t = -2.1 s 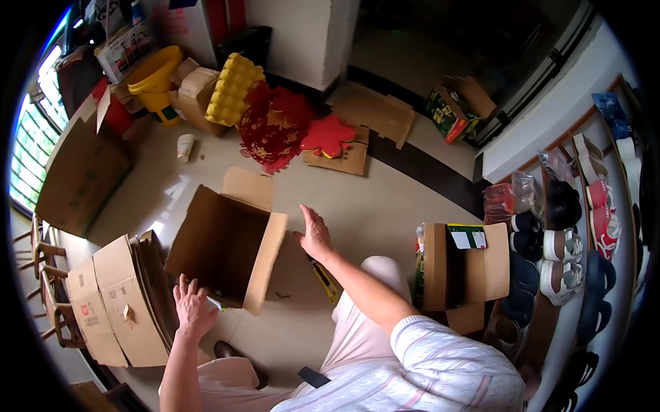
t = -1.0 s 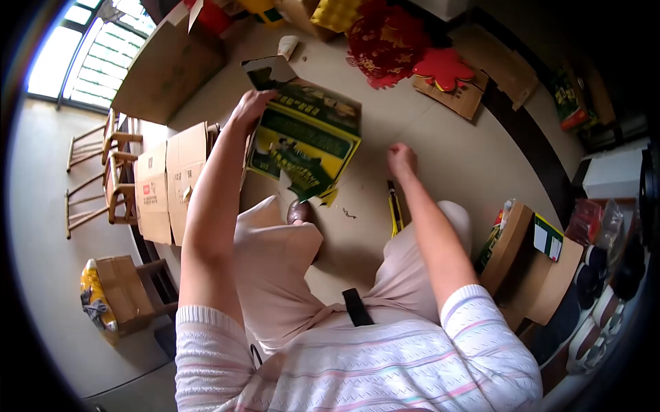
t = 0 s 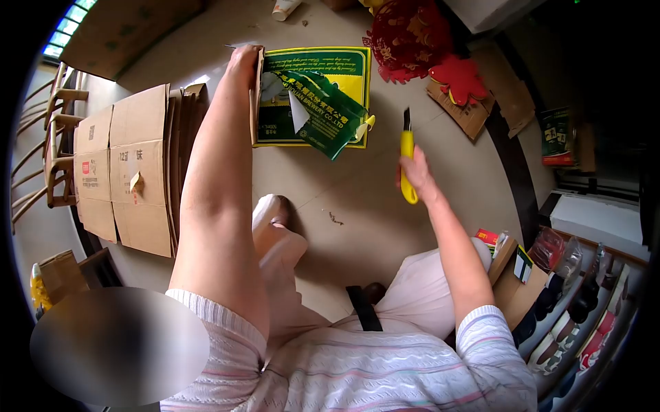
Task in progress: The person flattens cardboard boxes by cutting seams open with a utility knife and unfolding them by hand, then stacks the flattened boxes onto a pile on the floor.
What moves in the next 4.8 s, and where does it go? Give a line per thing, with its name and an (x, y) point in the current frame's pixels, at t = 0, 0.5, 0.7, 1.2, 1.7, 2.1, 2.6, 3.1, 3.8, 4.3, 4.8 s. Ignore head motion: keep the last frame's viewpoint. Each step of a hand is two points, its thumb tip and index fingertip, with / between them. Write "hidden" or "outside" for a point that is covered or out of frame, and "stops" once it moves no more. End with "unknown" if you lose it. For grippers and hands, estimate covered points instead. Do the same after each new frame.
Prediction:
green and yellow cardboard box: (312, 98) (317, 86) (311, 78) (312, 81) (308, 81) (303, 87) (304, 94) (305, 95) (309, 87) (310, 89) (304, 96)
yellow utility knife: (407, 160) (392, 116) (378, 110) (410, 136) (397, 126) (387, 156) (376, 96) (380, 97) (418, 135) (413, 135) (410, 187)
left hand: (263, 44)/(265, 49) (259, 36)/(264, 47) (251, 17)/(239, 29) (324, 69)/(324, 49) (331, 70)/(308, 65) (315, 77)/(309, 67) (319, 88)/(329, 79) (284, 100)/(291, 96) (329, 114)/(343, 58) (331, 117)/(346, 61) (324, 90)/(313, 82)
right hand: (401, 157)/(401, 158) (389, 109)/(396, 104) (369, 107)/(370, 85) (396, 130)/(394, 106) (382, 115)/(384, 95) (372, 145)/(371, 132) (346, 81)/(362, 80) (350, 81)/(364, 81) (400, 115)/(398, 94) (389, 108)/(385, 84) (403, 169)/(405, 146)

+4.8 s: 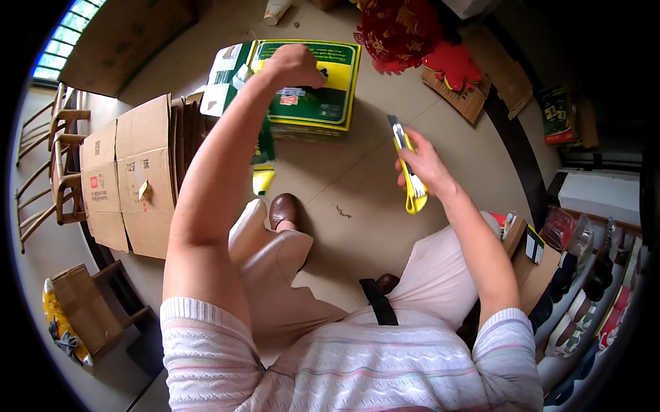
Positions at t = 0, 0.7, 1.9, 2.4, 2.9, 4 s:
green and yellow cardboard box: (299, 91) (283, 83) (317, 78) (344, 98) (348, 99) (318, 129)
yellow utility knife: (407, 165) (389, 144) (416, 79) (436, 106) (441, 154) (371, 130)
left hand: (318, 84)/(306, 77) (256, 47)/(250, 52) (321, 24)/(310, 27) (368, 93)/(354, 86) (373, 98)/(355, 93) (294, 64)/(289, 68)
right hand: (402, 153)/(402, 131) (381, 130)/(377, 101) (402, 61)/(389, 50) (425, 91)/(416, 90) (432, 138)/(413, 118) (357, 116)/(343, 93)

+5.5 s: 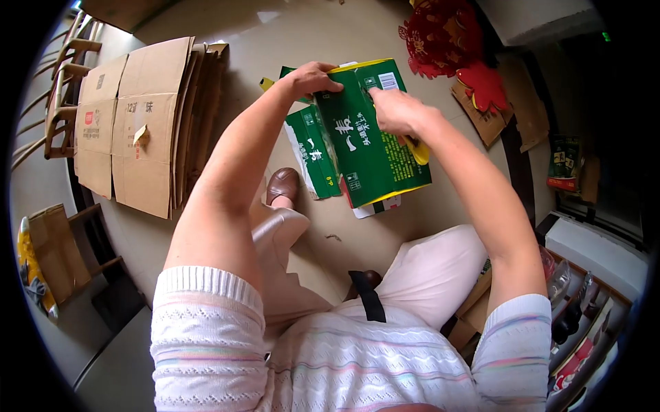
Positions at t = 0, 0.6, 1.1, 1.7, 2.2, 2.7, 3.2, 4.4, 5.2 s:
green and yellow cardboard box: (363, 134) (364, 140) (367, 140) (375, 140) (379, 140) (363, 147) (367, 142) (374, 152) (385, 105)
yellow utility knife: (402, 134) (412, 204) (436, 201) (402, 143) (412, 145) (439, 175) (417, 201) (449, 209) (439, 178)
left hand: (342, 87)/(340, 72) (346, 86)/(342, 77) (345, 79)/(345, 61) (360, 159)/(371, 146) (357, 176)/(362, 173) (369, 168)/(356, 164) (388, 138)/(427, 133) (389, 136)/(424, 127) (389, 67)/(383, 29)
right hand: (387, 117)/(381, 103) (400, 181)/(394, 164) (427, 192)/(434, 166) (395, 129)/(407, 125) (397, 131)/(408, 125) (427, 166)/(433, 165) (402, 186)/(411, 187) (442, 207)/(443, 188) (425, 180)/(421, 174)

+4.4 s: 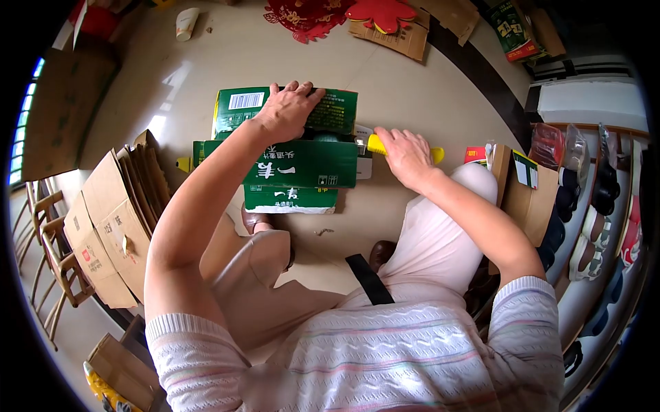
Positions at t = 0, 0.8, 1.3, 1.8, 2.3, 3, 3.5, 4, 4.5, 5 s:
green and yellow cardboard box: (289, 144) (274, 97) (276, 92) (282, 95) (285, 88) (296, 69) (290, 75) (305, 125) (316, 120) (291, 100)
yellow utility knife: (400, 148) (341, 133) (327, 180) (329, 221) (330, 100) (398, 92) (387, 96) (396, 94) (401, 79) (425, 55)
left hand: (292, 122)/(320, 89) (253, 64)/(227, 38) (249, 65)/(210, 48) (249, 64)/(228, 56) (261, 60)/(218, 59) (226, 88)/(221, 85) (307, 108)/(312, 90) (377, 146)/(372, 141) (290, 133)/(282, 127) (243, 67)/(256, 55)
right hand: (391, 151)/(380, 132) (325, 146)/(325, 141) (308, 165)/(313, 172) (300, 216)/(310, 220) (322, 123)/(331, 78) (377, 66)/(385, 74) (364, 72)/(373, 78) (376, 62)/(380, 72) (385, 82)/(388, 76) (398, 64)/(399, 48)

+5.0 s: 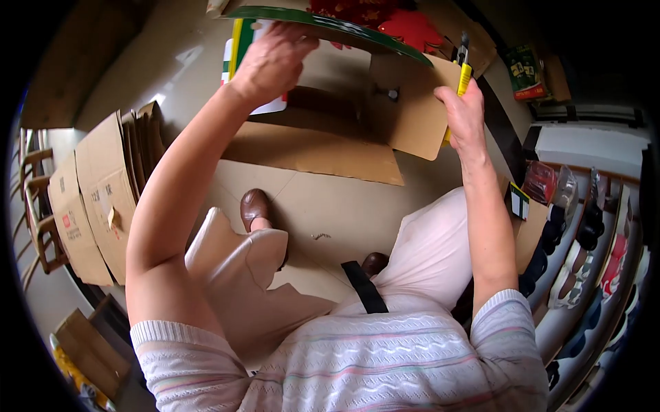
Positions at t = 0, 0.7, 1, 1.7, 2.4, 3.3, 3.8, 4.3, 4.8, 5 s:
green and yellow cardboard box: (335, 98) (348, 96) (372, 100) (393, 127) (378, 67) (396, 104) (387, 96) (365, 64) (373, 95) (360, 104)
yellow utility knife: (462, 84) (463, 75) (428, 39) (430, 59) (541, 131) (486, 184) (480, 180) (501, 73) (505, 32) (487, 26)
left hand: (296, 53)/(313, 45) (269, 58)/(272, 45) (319, 67)/(319, 53) (353, 168)/(364, 146) (201, 50)/(207, 37) (294, 115)/(270, 125) (280, 73)/(282, 72) (286, 31)/(295, 15) (294, 62)/(305, 45) (291, 77)/(301, 60)
right hand: (437, 88)/(441, 73) (438, 89)/(442, 79) (411, 66)/(431, 22) (440, 69)/(441, 56) (553, 90)/(556, 89) (505, 150)/(512, 146) (502, 149)/(501, 147) (464, 77)/(507, 43) (472, 40)/(462, 14) (461, 25)/(457, 13)

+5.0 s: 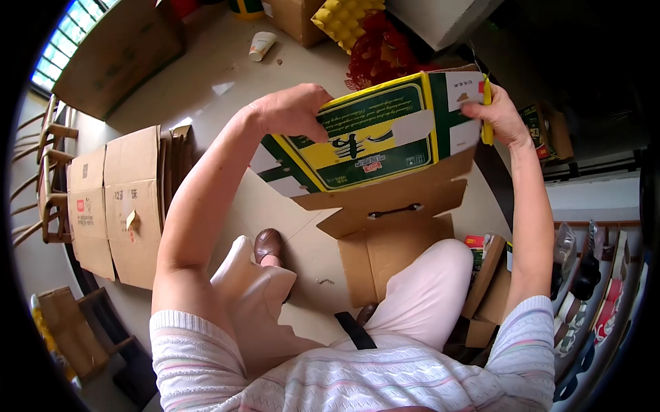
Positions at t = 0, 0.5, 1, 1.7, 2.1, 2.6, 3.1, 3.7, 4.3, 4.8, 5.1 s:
green and yellow cardboard box: (376, 170) (150, 121) hidden (88, 241) (50, 254) (103, 225) (109, 222) (120, 210) (129, 210) stops
yellow utility knife: (486, 105) (400, 188) (396, 185) (405, 189) (406, 192) (409, 193) (411, 193) (459, 184) (488, 266) (519, 216) hidden
green and yellow cardboard box: (490, 278) (490, 278) (490, 278) (490, 278) (490, 278) (490, 278) (490, 278) (490, 278) (502, 276) (494, 193) (389, 124)
left hand: (326, 142)/(335, 127) (45, 118)/(51, 80) unknown
right hand: (464, 106)/(462, 93) (386, 168)/(389, 172) (379, 173)/(385, 176) (387, 177)/(393, 180) (389, 179)/(394, 182) (392, 182)/(397, 184) (395, 182)/(400, 186) (448, 168)/(451, 171) (476, 271)/(490, 268) (505, 219)/(510, 216) (434, 195)/(434, 184)

